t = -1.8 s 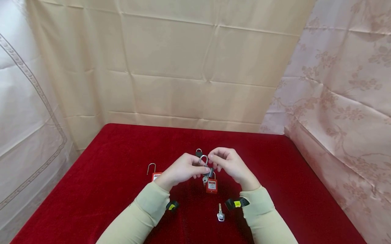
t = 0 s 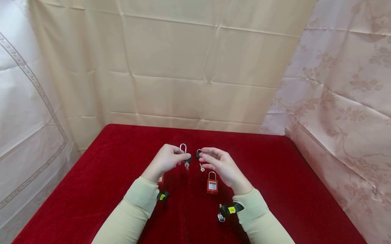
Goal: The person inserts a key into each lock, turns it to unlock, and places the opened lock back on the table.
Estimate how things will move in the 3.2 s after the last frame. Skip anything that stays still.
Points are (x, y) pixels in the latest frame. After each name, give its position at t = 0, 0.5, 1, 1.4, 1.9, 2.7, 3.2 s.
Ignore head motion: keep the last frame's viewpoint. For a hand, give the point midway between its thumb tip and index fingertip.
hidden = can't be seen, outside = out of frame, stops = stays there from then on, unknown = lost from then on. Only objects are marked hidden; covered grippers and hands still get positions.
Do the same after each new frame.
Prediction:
black padlock with key inserted: (186, 157) (181, 163) (178, 166) (177, 171) stops
left hand: (189, 158) (183, 164) (178, 167) (178, 168) (175, 170) (177, 162) (188, 150)
right hand: (203, 153) (195, 158) (190, 165) (188, 167) (188, 168) (193, 160) (207, 149)

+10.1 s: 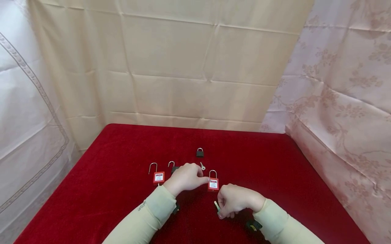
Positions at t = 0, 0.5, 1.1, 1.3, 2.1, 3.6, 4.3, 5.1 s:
large silver key: (218, 208) (218, 199) (223, 169) (224, 162) (227, 159) (230, 165) stops
left hand: (207, 181) (206, 175) (202, 165) (199, 161) (200, 160) (211, 180) (217, 181) (216, 180)
right hand: (222, 215) (222, 206) (225, 175) (224, 169) (227, 165) (230, 170) stops

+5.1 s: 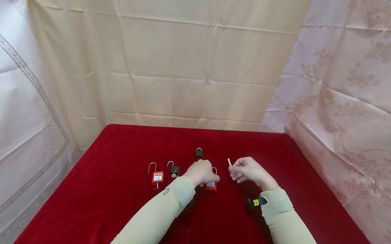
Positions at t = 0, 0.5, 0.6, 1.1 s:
red padlock with white label: (211, 183) (209, 175) (209, 173) (205, 164)
large silver key: (230, 166) (231, 162) (231, 161) (231, 157)
left hand: (215, 179) (210, 172) (210, 170) (207, 160)

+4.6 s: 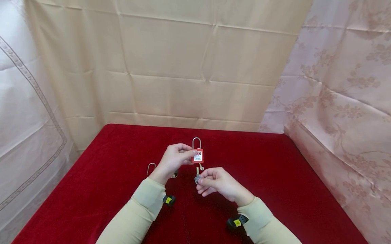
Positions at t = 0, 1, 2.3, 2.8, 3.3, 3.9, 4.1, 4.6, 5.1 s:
large silver key: (197, 177) (199, 174) (200, 172) (200, 172) (200, 172) (201, 171) (202, 170) stops
right hand: (199, 182) (200, 179) (201, 176) (201, 177) (202, 176) (202, 175) (203, 173) (205, 171) (205, 169)

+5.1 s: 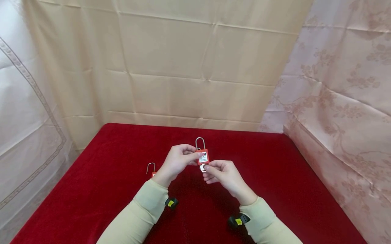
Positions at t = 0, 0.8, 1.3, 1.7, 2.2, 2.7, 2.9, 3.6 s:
red padlock with white label: (203, 157) (198, 151) stops
left hand: (201, 153) (196, 148) (195, 146) (197, 147) stops
right hand: (205, 169) (201, 167) (199, 165) (200, 165) (200, 165) (201, 166) (201, 166) (215, 154)

